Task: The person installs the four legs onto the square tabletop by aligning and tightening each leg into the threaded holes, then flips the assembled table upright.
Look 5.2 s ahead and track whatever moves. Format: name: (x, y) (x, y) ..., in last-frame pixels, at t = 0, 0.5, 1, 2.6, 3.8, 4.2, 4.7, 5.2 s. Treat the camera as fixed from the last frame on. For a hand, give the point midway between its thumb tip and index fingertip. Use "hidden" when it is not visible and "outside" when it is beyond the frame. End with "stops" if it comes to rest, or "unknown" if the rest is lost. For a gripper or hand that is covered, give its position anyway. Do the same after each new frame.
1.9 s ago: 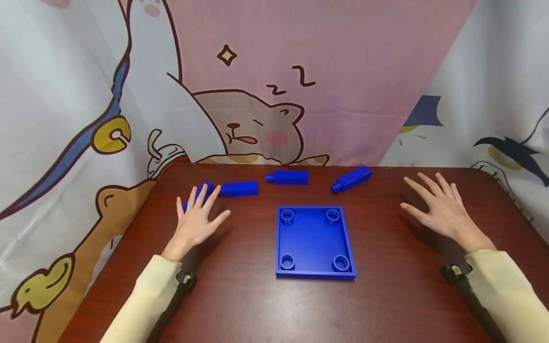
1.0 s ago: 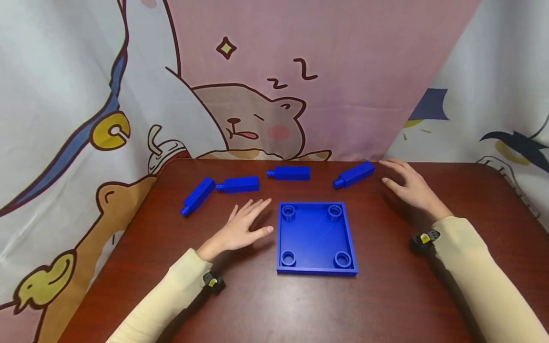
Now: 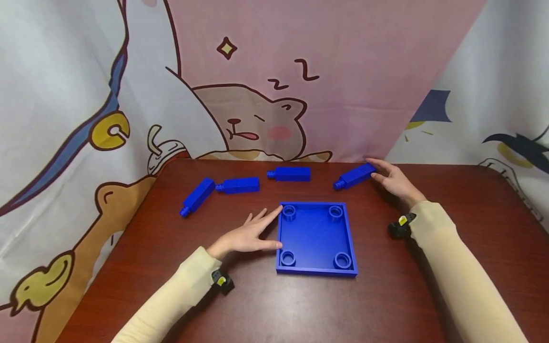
blue square table leg: (355, 176) (353, 178) (359, 178) (363, 193) (346, 194) (343, 196) stops
right hand: (375, 166) (379, 173) (386, 172) (393, 182) (364, 177) (357, 182) (354, 177) (351, 181)

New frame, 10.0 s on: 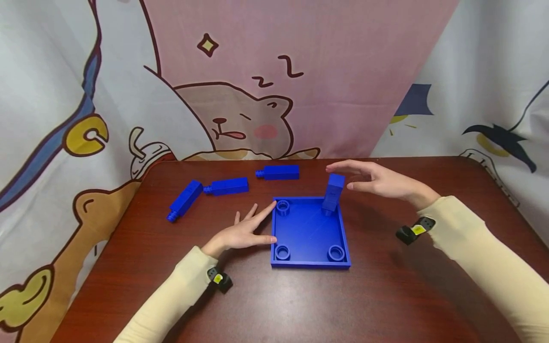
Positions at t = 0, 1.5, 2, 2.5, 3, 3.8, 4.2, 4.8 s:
right hand: (344, 179) (343, 181) (343, 180) (339, 182) (343, 184) (340, 183) (321, 166) (283, 152)

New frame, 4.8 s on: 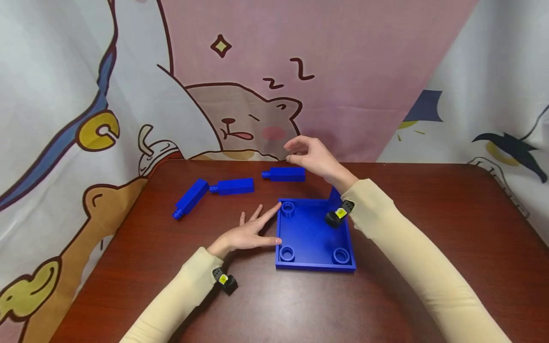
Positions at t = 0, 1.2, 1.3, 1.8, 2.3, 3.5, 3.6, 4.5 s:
blue square table leg: (285, 174) (285, 174) (284, 174) (285, 174) (281, 171) (295, 156) (298, 156) (326, 184)
right hand: (292, 154) (298, 169) (300, 170) (304, 171) (295, 163) (305, 143) (308, 142) (335, 167)

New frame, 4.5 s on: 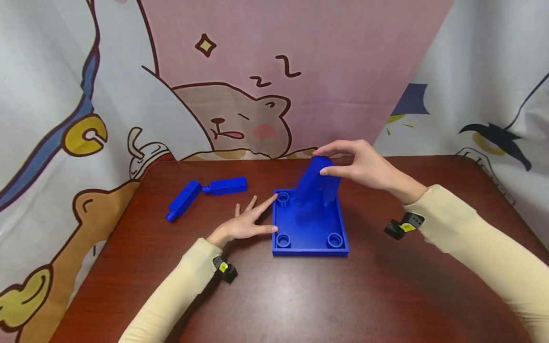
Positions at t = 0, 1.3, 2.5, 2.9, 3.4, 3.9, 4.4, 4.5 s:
blue square table leg: (312, 180) (342, 222) stops
right hand: (324, 163) (351, 206) (356, 210) stops

